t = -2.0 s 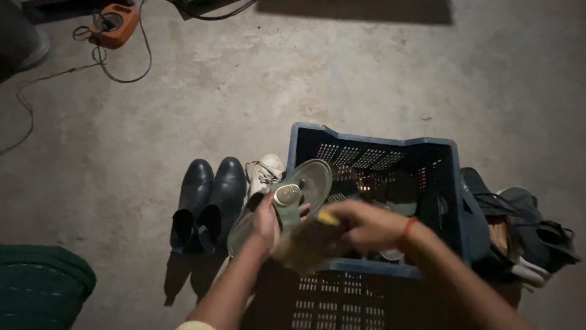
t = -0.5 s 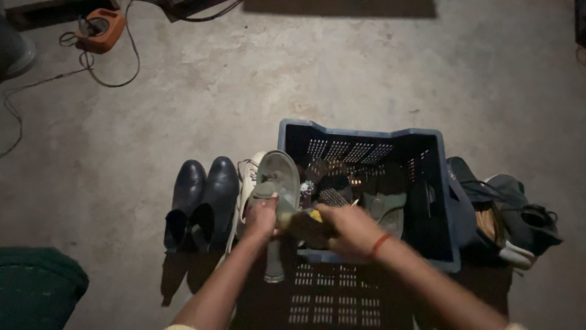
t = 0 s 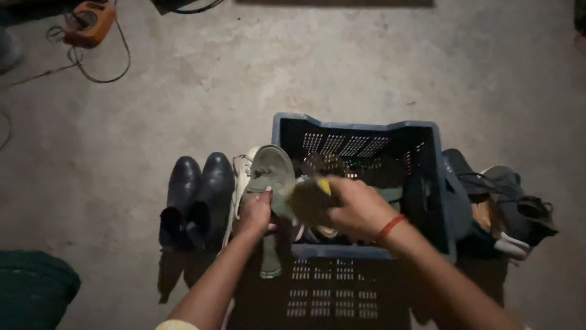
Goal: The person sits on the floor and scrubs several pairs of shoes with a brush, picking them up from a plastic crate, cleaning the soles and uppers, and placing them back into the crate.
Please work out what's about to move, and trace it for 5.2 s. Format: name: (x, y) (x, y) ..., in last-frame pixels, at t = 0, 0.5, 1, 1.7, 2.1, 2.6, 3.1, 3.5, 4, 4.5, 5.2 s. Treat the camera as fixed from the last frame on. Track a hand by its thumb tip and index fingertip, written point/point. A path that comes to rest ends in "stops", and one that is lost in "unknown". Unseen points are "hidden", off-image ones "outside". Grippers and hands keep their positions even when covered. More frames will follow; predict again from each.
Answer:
olive green thong sandal: (271, 204) (272, 207) (273, 206) (271, 209) (271, 210) (270, 190) (270, 191) (257, 186) (280, 188) (350, 202) (358, 170)
shoe brush with yellow bristles: (313, 202) (323, 200) (301, 245) (305, 206) (323, 173) (372, 179) (368, 124) (378, 132) (362, 188) (429, 143) (380, 226)
left hand: (267, 190)/(270, 198) (267, 191)/(263, 200) (268, 191)/(265, 202) (265, 192)/(268, 205) (274, 200)/(267, 215) (298, 226)/(276, 210) (289, 240)/(256, 200) (272, 228)/(235, 202) (294, 219)/(255, 200) (339, 252)/(322, 204) (347, 226)/(344, 197)
right hand: (322, 220)/(318, 204) (344, 229)/(339, 206) (330, 256)/(313, 232) (317, 211)/(308, 197) (334, 187)/(330, 170) (400, 196)/(379, 171) (389, 139)/(381, 108) (392, 146)/(387, 119) (374, 188)/(361, 174) (442, 158)/(428, 136) (412, 227)/(396, 207)

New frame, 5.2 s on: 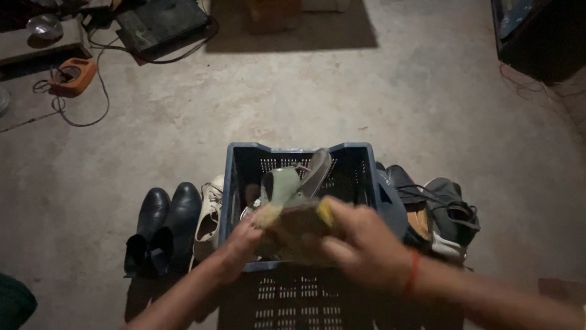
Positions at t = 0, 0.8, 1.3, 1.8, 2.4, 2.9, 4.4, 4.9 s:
olive green thong sandal: (293, 188) (294, 184) (292, 149) (290, 144) (292, 163) (292, 152) (329, 207) (321, 205)
shoe brush with yellow bristles: (298, 231) (317, 169) (305, 170) (305, 165) (330, 158) (313, 177) (348, 168) (336, 165)
left hand: (281, 236)/(287, 213) (284, 200)/(292, 187) (280, 177)/(289, 179) (280, 171)/(288, 171) (286, 184)/(297, 176) (281, 187)/(290, 183) (317, 253)/(311, 164) (329, 231)/(307, 171)
right hand: (323, 230)/(311, 214) (347, 182)/(338, 167) (338, 184)/(328, 169) (339, 176)/(328, 156) (358, 167)/(340, 147) (352, 190)/(340, 167) (349, 234)/(344, 181) (343, 223)/(331, 178)

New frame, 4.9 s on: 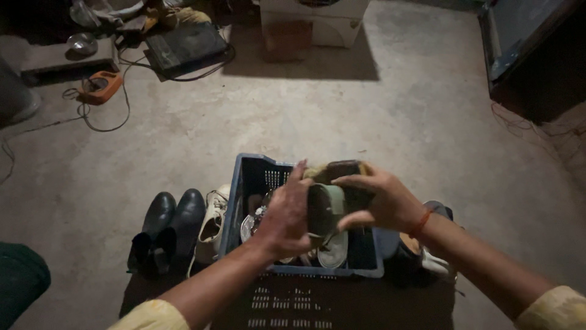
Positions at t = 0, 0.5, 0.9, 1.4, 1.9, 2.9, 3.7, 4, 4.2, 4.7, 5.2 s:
olive green thong sandal: (322, 209) (270, 205) (270, 190) (280, 166) (304, 113) (292, 150) (281, 164) (281, 171) (286, 170) (283, 168) (279, 169)
shoe brush with yellow bristles: (337, 173) (314, 213) (300, 212) (325, 187) (402, 52) (349, 144) (352, 133) (332, 133) (337, 117) (340, 160) (324, 159)
left hand: (328, 235)/(311, 178) (278, 230)/(280, 181) (295, 205)/(259, 160) (300, 168)/(264, 134) (329, 105)/(286, 52) (313, 137)/(268, 103) (303, 153)/(263, 117) (312, 152)/(272, 123) (310, 150)/(270, 120) (303, 144)/(264, 115) (301, 126)/(266, 118)
right hand: (341, 225)/(332, 185) (329, 227)/(318, 212) (311, 214)/(300, 205) (331, 203)/(323, 185) (394, 81)/(424, 49) (352, 148)/(371, 119) (351, 142)/(365, 121) (350, 138)/(358, 118) (352, 133)/(364, 116) (351, 162)/(360, 137) (342, 190)/(338, 160)

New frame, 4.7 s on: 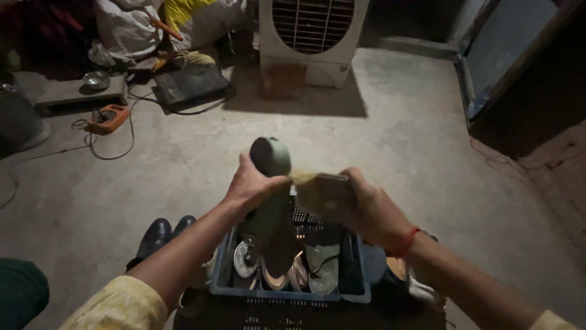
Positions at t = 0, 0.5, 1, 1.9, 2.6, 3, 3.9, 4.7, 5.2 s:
olive green thong sandal: (272, 202) (268, 202) (267, 194) (280, 190) (325, 239) (304, 216) (296, 212) (302, 207) (293, 208)
shoe brush with yellow bristles: (323, 193) (310, 193) (297, 214) (331, 208) (379, 261) (402, 179) (344, 194) (351, 179) (370, 157)
left hand: (290, 179)/(255, 152) (288, 163)/(257, 155) (273, 144)/(253, 148) (269, 130)/(271, 146) (288, 243)/(285, 218) (285, 231)/(270, 213) (289, 218)/(268, 216) (281, 217)/(273, 209) (281, 216)/(267, 211)
right hand: (334, 195)/(341, 172) (327, 222)/(323, 193) (318, 228)/(316, 213) (320, 232)/(324, 219) (365, 237)/(367, 242) (391, 182)/(394, 167) (343, 202)/(347, 183) (339, 187)/(343, 165) (377, 158)/(380, 134)

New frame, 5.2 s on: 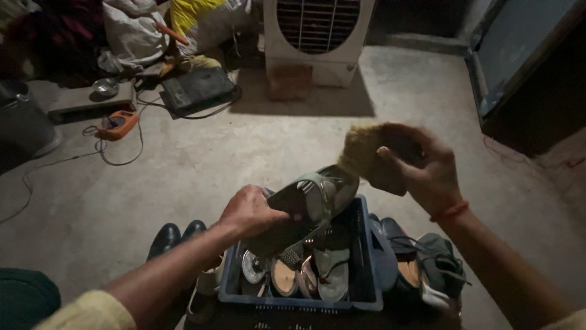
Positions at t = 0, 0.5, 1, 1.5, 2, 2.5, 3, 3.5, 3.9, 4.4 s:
olive green thong sandal: (302, 209) (291, 212) (296, 206) (292, 204) (293, 174) (290, 175) (321, 173) (325, 178) (322, 189) (331, 220)
shoe brush with yellow bristles: (380, 158) (338, 190) (352, 188) (348, 196) (309, 229) (349, 217) (341, 248) (337, 249) (334, 265) (339, 269)
left hand: (290, 217)/(276, 212) (286, 218)/(271, 216) (284, 215)/(272, 220) (281, 213)/(271, 225) (277, 187)/(285, 203) (284, 195)/(288, 213) (312, 190)/(304, 197) (311, 197)/(306, 201) (318, 207)/(308, 215) (317, 258)/(330, 216)
right hand: (387, 159)/(390, 134) (341, 197)/(340, 173) (342, 204)/(345, 175) (345, 202)/(347, 178) (317, 245)/(317, 208) (357, 199)/(350, 194) (345, 218)/(343, 230) (333, 219)/(336, 236) (342, 226)/(345, 240) (352, 215)/(351, 239)

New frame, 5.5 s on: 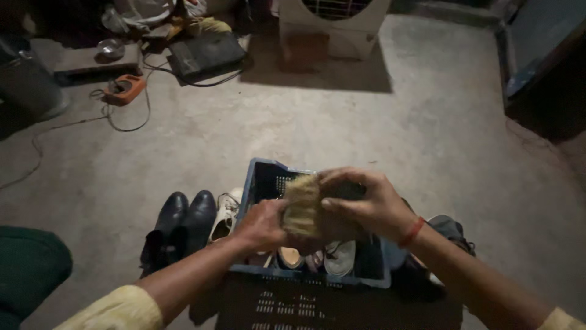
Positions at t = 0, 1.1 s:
olive green thong sandal: (287, 225) (297, 178)
shoe brush with yellow bristles: (320, 204) (331, 162)
left hand: (304, 244)/(295, 221) (298, 201)/(300, 174)
right hand: (333, 211)/(328, 192) (331, 177)/(323, 159)

